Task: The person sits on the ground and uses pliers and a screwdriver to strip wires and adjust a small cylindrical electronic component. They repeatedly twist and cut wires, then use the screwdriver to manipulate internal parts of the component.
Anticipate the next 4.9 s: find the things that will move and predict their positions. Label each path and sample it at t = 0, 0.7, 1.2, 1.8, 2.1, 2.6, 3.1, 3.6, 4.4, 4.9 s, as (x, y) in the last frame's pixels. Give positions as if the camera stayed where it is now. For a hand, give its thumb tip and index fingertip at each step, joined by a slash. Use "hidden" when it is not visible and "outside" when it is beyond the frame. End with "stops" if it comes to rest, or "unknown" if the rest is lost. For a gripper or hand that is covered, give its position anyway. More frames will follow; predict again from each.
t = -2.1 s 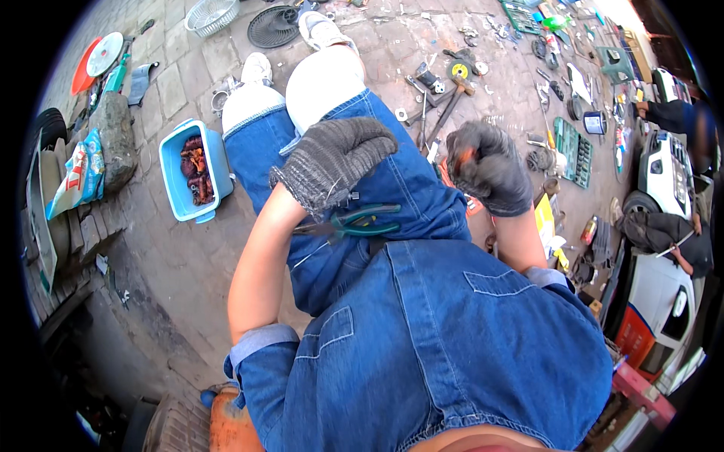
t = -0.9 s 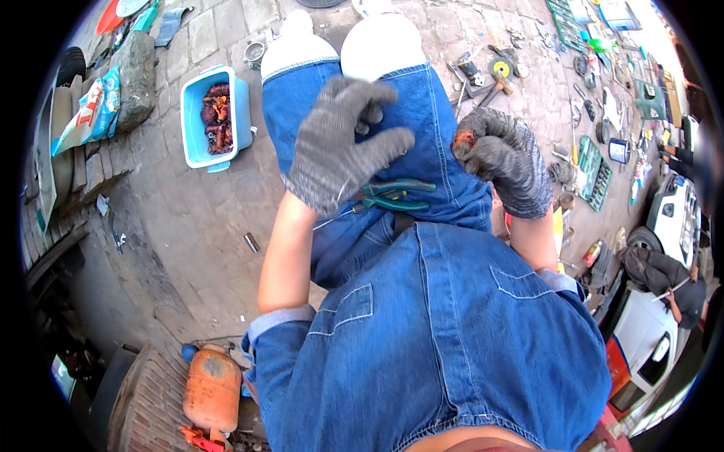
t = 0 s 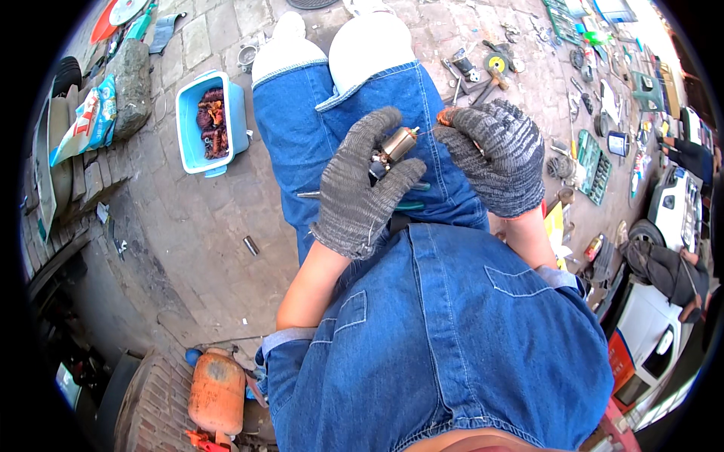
small cylindrical motor armature: (397, 145) (413, 131) (434, 142) (418, 115) (389, 108) (402, 114) (423, 135) (357, 107) (319, 138) (319, 125)
coil of thin copper wire: (445, 116) (427, 159) (470, 142) (423, 162) (448, 155) (484, 107) (541, 110) (453, 218) (473, 189) (464, 186)
left hand: (415, 165)/(393, 128) (416, 145)/(407, 105) (422, 154)/(441, 136) (395, 119)/(411, 108) (372, 109)/(402, 99) (367, 106)/(417, 99) (418, 140)/(420, 116) (355, 118)/(360, 92) (320, 146)/(333, 115) (300, 103)/(319, 94)
right hand: (443, 137)/(449, 118) (431, 182)/(431, 157) (477, 147)/(464, 136) (420, 191)/(425, 180) (451, 170)/(451, 158) (500, 101)/(505, 118) (557, 112)/(540, 95) (451, 235)/(455, 212) (482, 201)/(473, 199) (396, 199)/(395, 196)

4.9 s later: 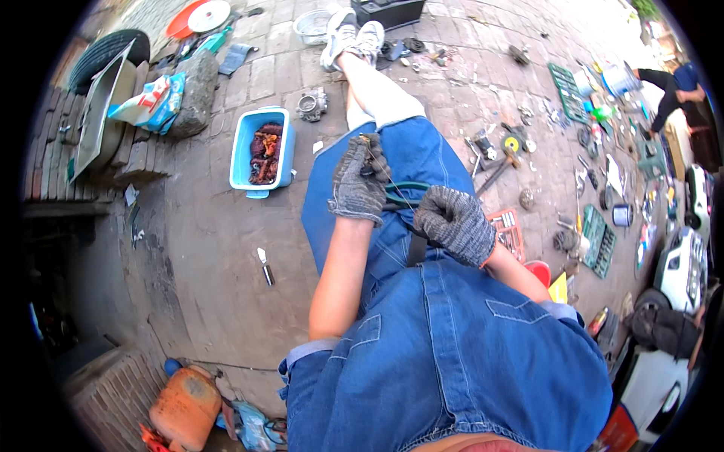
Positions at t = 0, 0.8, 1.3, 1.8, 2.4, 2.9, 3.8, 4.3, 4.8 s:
small cylindrical motor armature: (369, 162) (389, 145) (396, 154) (417, 144) (406, 132) (417, 137) (443, 148) (482, 135) (490, 140)
coil of thin copper wire: (473, 204) (462, 199) (514, 229) (568, 164) (545, 177) (540, 124) (521, 135) (517, 119) (514, 121)
left hand: (358, 142)/(372, 139) (389, 150)/(388, 137) (374, 138)/(403, 137) (407, 134)/(430, 140) (408, 135)/(407, 128) (385, 132)/(397, 125) (460, 160)/(449, 138) (495, 136)/(491, 119) (493, 147)/(496, 120)
right hand: (421, 221)/(420, 220) (464, 206)/(464, 204) (527, 229)/(519, 229) (576, 161)/(573, 162) (560, 174)/(539, 155) (571, 145)/(544, 122) (540, 146)/(530, 137) (581, 157)/(518, 117) (573, 159)/(507, 122)

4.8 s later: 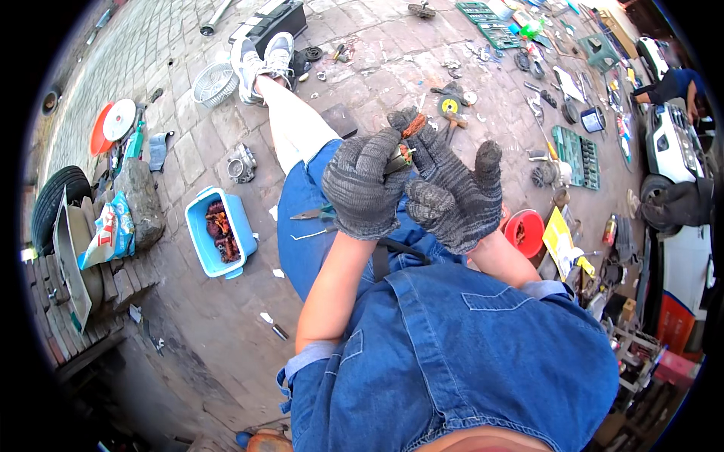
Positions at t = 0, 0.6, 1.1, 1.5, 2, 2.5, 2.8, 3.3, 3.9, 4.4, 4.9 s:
small cylindrical motor armature: (397, 158) (319, 162) (259, 163) (328, 179) (346, 175) (378, 179) (394, 175) (391, 167) (390, 167) (372, 173) (362, 224)
coil of thin copper wire: (414, 125) (470, 94) (432, 109) (402, 123) (381, 137) (394, 190) (410, 175) (411, 184) (450, 165) (474, 147) (395, 208)
left hand: (406, 160)/(394, 134) (342, 159)/(337, 150) (288, 162)/(285, 151) (346, 178)/(340, 163) (365, 181)/(352, 154) (356, 178)/(374, 166) (388, 183)/(392, 175) (396, 176)/(384, 155) (394, 171)/(397, 161) (381, 182)/(372, 165) (377, 230)/(373, 200)
right hand: (503, 140)/(410, 125) (545, 123)/(470, 93) (412, 195)/(410, 183) (397, 186)/(394, 134) (371, 186)/(367, 140) (391, 204)/(388, 187) (418, 177)/(408, 171) (414, 187)/(411, 185) (475, 140)/(457, 168) (493, 118)/(480, 149) (403, 206)/(389, 198)

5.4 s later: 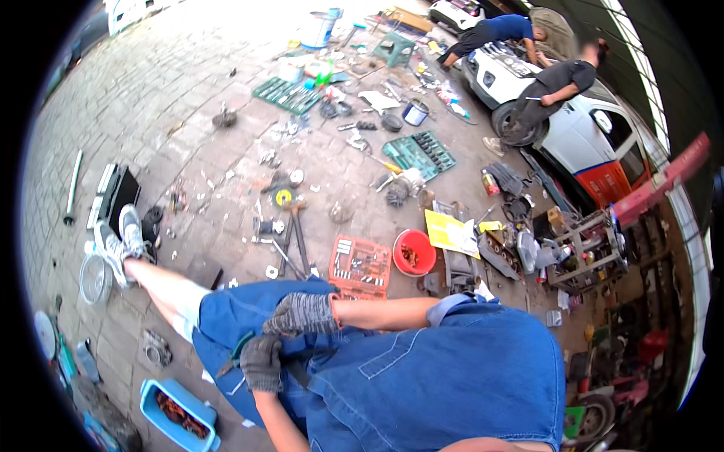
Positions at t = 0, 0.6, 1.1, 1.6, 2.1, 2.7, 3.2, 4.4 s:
small cylindrical motor armature: (266, 349) (268, 339) (269, 331) (259, 324) (242, 327) (225, 332) (248, 338) (238, 319)
coil of thin copper wire: (280, 314) (286, 288) (292, 264) (305, 248) (332, 267) (321, 299) (319, 261) (268, 229)
left hand: (278, 346)/(273, 339) (282, 347)/(276, 332) (285, 333)/(269, 317) (277, 318)/(263, 309) (262, 322)/(250, 313) (244, 318)/(234, 319) (226, 321)/(231, 309) (243, 317)/(234, 303)
right hand: (276, 331)/(275, 334) (281, 305)/(277, 311) (285, 236)/(301, 260) (303, 213)/(316, 246) (325, 231)/(317, 255) (319, 271)/(299, 270) (317, 218)/(306, 254) (319, 202)/(267, 225)

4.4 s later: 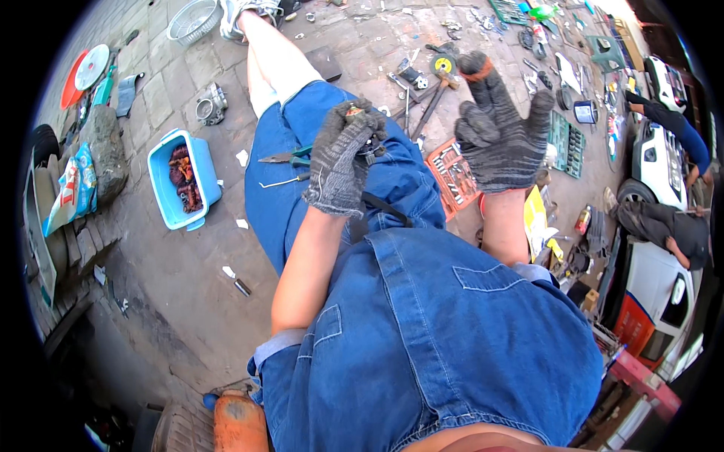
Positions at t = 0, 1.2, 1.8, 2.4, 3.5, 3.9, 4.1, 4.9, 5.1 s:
small cylindrical motor armature: (358, 119) (367, 116) (372, 123) (383, 133) (387, 140) (355, 131) (339, 113) (271, 151) (341, 169)
coil of thin copper wire: (478, 70) (451, 114) (460, 125) (501, 120) (535, 120) (496, 181) (514, 110) (577, 115) (527, 104)
left hand: (369, 120)/(366, 102) (367, 119)/(374, 97) (373, 133)/(369, 100) (401, 137)/(395, 104) (399, 152)/(396, 130) (353, 107)/(367, 102) (320, 104)/(356, 93) (282, 152)/(291, 139) (348, 178)/(347, 161)
right hand: (548, 97)/(479, 67) (527, 112)/(456, 103) (510, 97)/(457, 110) (553, 99)/(499, 101) (585, 107)/(533, 98) (559, 146)/(493, 147) (554, 95)/(514, 103) (599, 96)/(583, 120) (549, 78)/(542, 109)

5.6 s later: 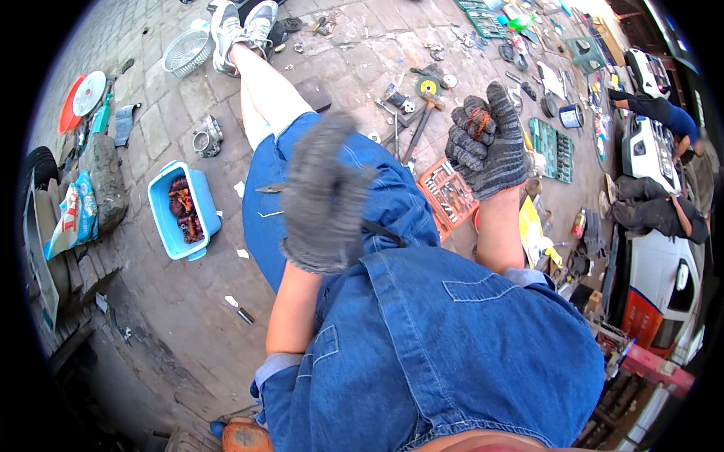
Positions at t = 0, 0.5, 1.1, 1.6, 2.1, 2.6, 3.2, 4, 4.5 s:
coil of thin copper wire: (481, 122) (419, 99) (494, 130) (461, 143) (465, 149) (517, 136) (478, 145) (430, 110) (418, 118)
left hand: (372, 167)/(367, 141) (390, 148)/(387, 137) (341, 133)/(339, 122) (412, 151)/(434, 125) (416, 154)/(423, 141) (354, 149)/(358, 140) (426, 143)/(429, 128) (411, 140)/(407, 127) (402, 141)/(400, 129)
right hand: (499, 93)/(486, 117) (452, 112)/(408, 106) (498, 96)/(493, 108) (460, 117)/(446, 107) (467, 121)/(444, 110) (512, 107)/(506, 120) (491, 108)/(470, 125) (461, 127)/(426, 113) (417, 144)/(419, 121)

